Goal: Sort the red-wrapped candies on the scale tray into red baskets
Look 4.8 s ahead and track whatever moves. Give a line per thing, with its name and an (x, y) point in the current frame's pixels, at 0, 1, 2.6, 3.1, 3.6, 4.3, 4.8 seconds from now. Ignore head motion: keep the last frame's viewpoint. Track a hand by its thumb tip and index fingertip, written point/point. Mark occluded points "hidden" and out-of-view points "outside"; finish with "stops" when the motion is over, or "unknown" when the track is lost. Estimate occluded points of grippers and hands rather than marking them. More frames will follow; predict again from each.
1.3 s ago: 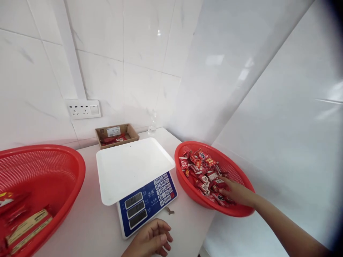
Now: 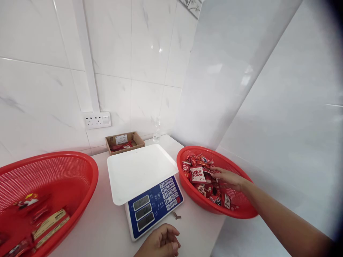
right hand: (211, 174)/(209, 169) (214, 187)/(206, 174) (160, 154)/(160, 145) unknown

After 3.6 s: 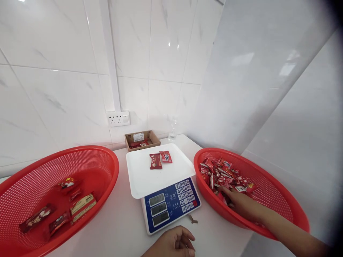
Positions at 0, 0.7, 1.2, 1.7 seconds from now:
right hand: (229, 204)/(216, 192) (232, 180)/(229, 175) (227, 207)/(213, 197) (227, 177)/(224, 175)

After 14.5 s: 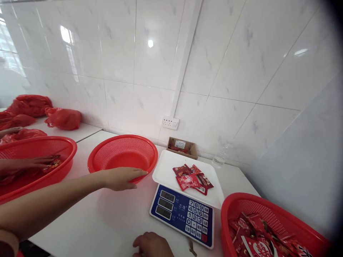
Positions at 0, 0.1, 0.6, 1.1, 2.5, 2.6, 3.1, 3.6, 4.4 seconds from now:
dark red puffy candy packet: (182, 171) (182, 171) (186, 170) (182, 164) (123, 169) stops
red candy packet with black and white logo: (195, 171) (195, 171) (195, 171) (195, 171) (195, 171) (195, 171) (195, 171) (195, 171) (188, 169)
pinkish-red candy packet with white print: (188, 182) (188, 182) (188, 182) (188, 182) (189, 183) (187, 181) (150, 155) (135, 166) (135, 166)
left hand: (140, 185)/(150, 173) (147, 185)/(156, 172) (184, 177)/(185, 165) (179, 170)/(182, 160) (183, 186)/(190, 179) (182, 182)/(188, 178) (145, 157)/(149, 153) (168, 171)/(170, 164) (184, 174)/(190, 168)
right hand: outside/(128, 248) outside/(121, 246) (128, 242)/(123, 235) (132, 235)/(128, 228) stops

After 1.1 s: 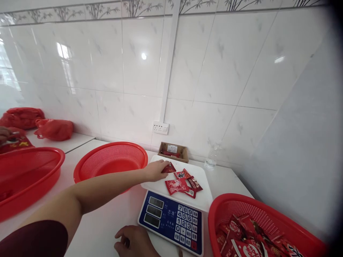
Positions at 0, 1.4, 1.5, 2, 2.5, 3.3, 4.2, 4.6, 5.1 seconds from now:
dark red puffy candy packet: (169, 168) (109, 176) stops
red candy packet with black and white logo: (182, 175) (182, 175) (182, 175) (182, 175) (182, 175) (175, 172) hidden hidden hidden
pinkish-red candy packet with white print: (176, 186) (177, 187) (176, 184) (138, 160) (123, 172) stops
red candy packet with white label: (190, 192) (190, 192) (190, 192) (190, 192) (190, 192) (190, 192) (190, 192) (190, 191) (153, 172)
left hand: (167, 174)/(170, 164) (170, 190)/(178, 183) (169, 186)/(176, 182) (132, 162)/(137, 158) (155, 175)/(158, 168) (173, 177)/(179, 172) (152, 175)/(157, 169) (189, 198)/(194, 191) (151, 176)/(157, 170)

